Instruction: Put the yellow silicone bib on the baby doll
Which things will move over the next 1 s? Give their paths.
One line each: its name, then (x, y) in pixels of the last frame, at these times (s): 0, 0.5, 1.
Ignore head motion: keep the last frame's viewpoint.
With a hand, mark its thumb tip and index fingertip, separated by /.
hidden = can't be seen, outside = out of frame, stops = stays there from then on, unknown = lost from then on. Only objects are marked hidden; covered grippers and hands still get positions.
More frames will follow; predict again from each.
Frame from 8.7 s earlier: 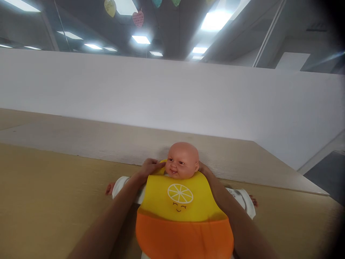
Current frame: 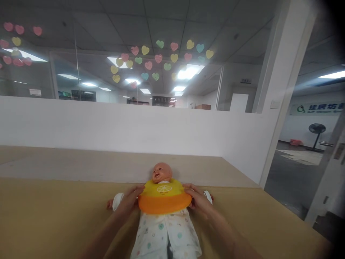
right hand: (185, 189)/(183, 187) (186, 196)/(184, 193) (186, 200)/(183, 197)

